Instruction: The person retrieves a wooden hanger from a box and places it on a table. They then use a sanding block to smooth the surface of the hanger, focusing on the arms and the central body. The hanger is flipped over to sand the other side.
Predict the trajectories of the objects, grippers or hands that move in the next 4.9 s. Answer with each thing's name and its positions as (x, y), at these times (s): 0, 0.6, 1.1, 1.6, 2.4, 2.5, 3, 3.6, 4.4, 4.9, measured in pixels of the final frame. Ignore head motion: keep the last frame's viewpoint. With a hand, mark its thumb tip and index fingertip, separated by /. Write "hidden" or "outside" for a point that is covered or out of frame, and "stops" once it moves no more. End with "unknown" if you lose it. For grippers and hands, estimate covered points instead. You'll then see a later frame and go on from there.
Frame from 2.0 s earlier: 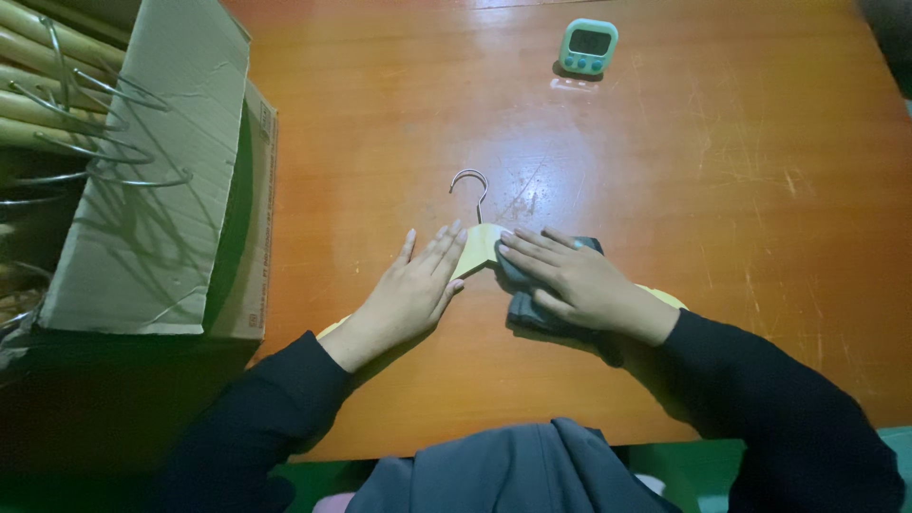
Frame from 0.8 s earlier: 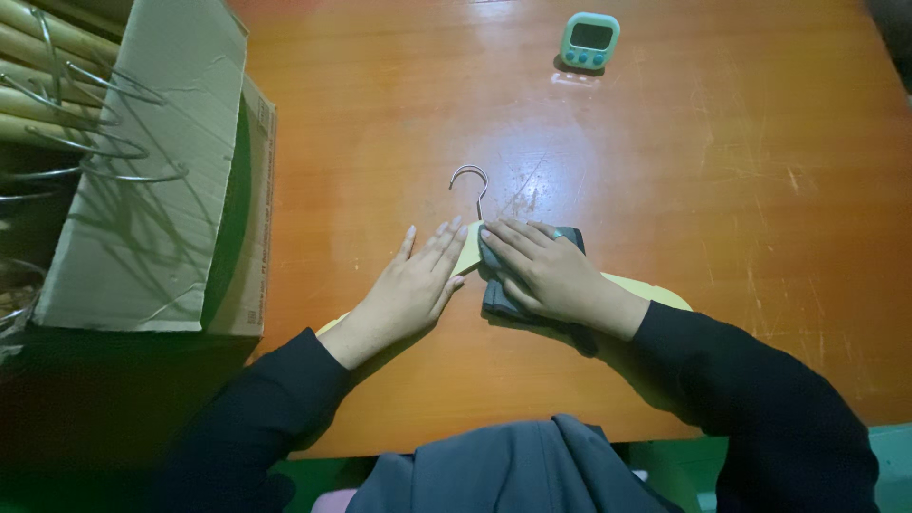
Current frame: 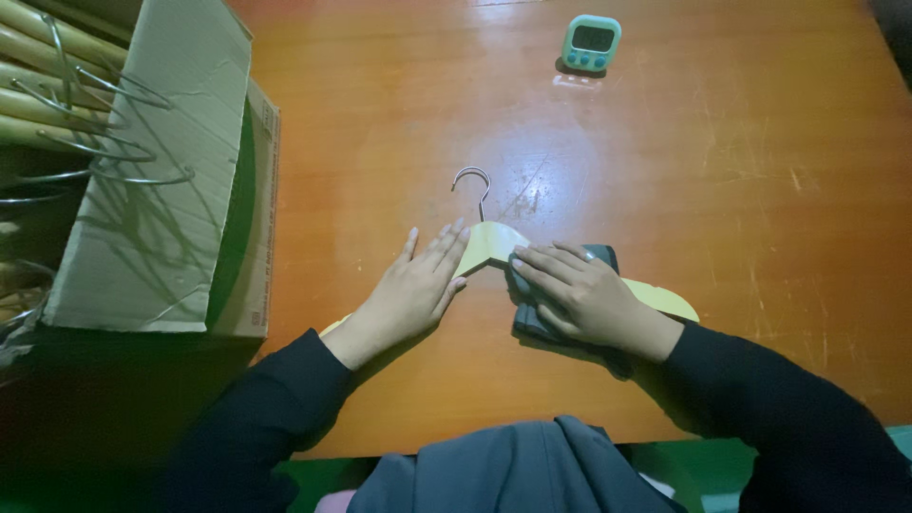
dark gray sanding block: (566, 296) (537, 284) (527, 277) (572, 297) (521, 277) (521, 277) (558, 291) (526, 276) (551, 288) (534, 279)
right hand: (542, 302)/(517, 261) (510, 283)/(489, 246) (504, 281)/(480, 228) (535, 301)/(516, 254) (482, 276)/(471, 227) (484, 278)/(471, 229) (521, 291)/(503, 249) (488, 276)/(476, 229) (518, 282)/(499, 244) (500, 276)/(482, 240)

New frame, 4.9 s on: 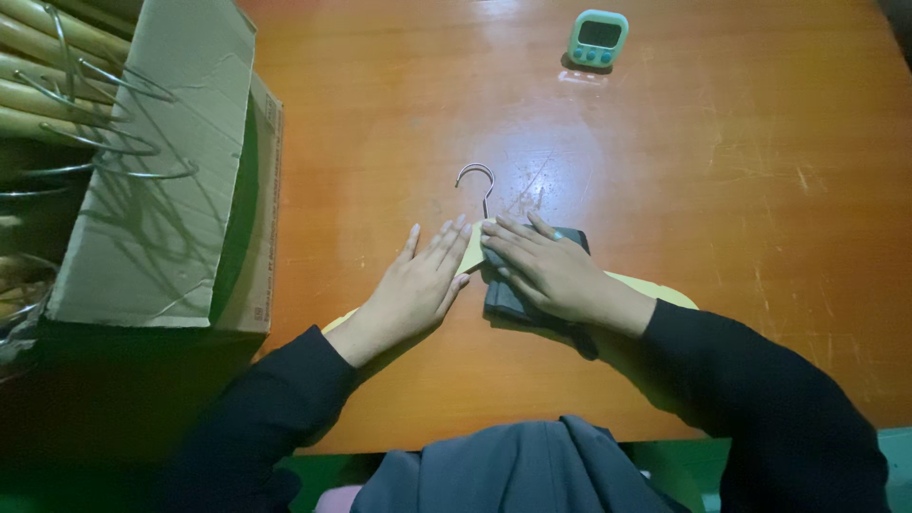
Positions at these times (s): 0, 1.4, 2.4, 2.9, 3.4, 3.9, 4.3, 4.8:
dark gray sanding block: (537, 276) (572, 295) (573, 288) (534, 267) (553, 278) (554, 280) (533, 273) (571, 289)
right hand: (503, 273)/(485, 237) (539, 284)/(520, 247) (534, 288)/(519, 237) (499, 274)/(481, 223) (515, 281)/(501, 229) (515, 280)/(502, 230) (496, 274)/(483, 224) (532, 284)/(517, 238)

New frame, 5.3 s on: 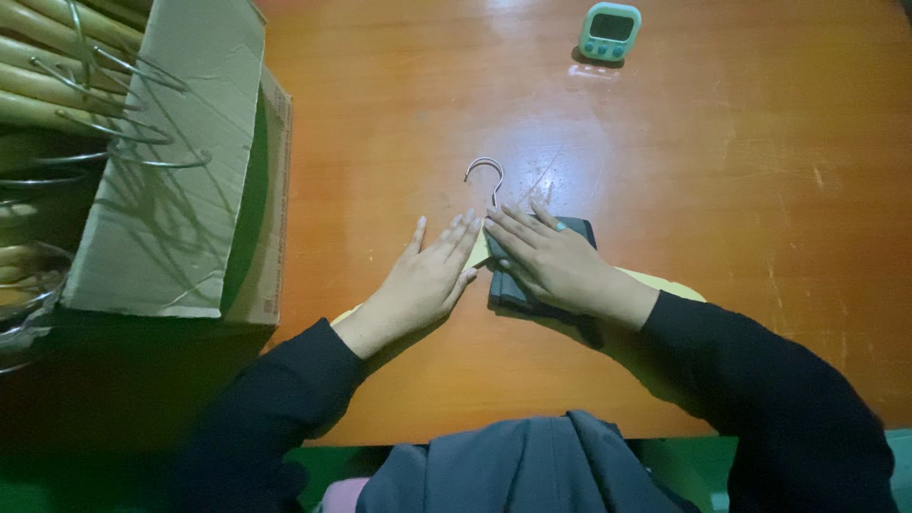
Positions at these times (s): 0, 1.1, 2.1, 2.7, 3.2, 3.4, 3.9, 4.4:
wooden hanger with metal hook: (484, 238) (482, 237) (488, 235) (488, 234) (575, 227) (575, 226) (605, 221) (616, 217)
dark gray sanding block: (542, 266) (538, 263) (550, 270) (544, 260) (625, 269) (628, 270) (543, 275) (612, 251)
left hand: (473, 273)/(474, 221) (472, 275)/(468, 224) (466, 278)/(467, 226) (467, 279)/(457, 227) (470, 283)/(457, 229) (470, 283)/(458, 229) (481, 268)/(479, 217) (449, 264)/(446, 216)
right hand: (501, 265)/(490, 220) (498, 261)/(485, 217) (512, 266)/(496, 221) (499, 259)/(489, 221) (591, 255)/(580, 208) (590, 254)/(583, 207) (503, 278)/(486, 236) (578, 249)/(571, 210)

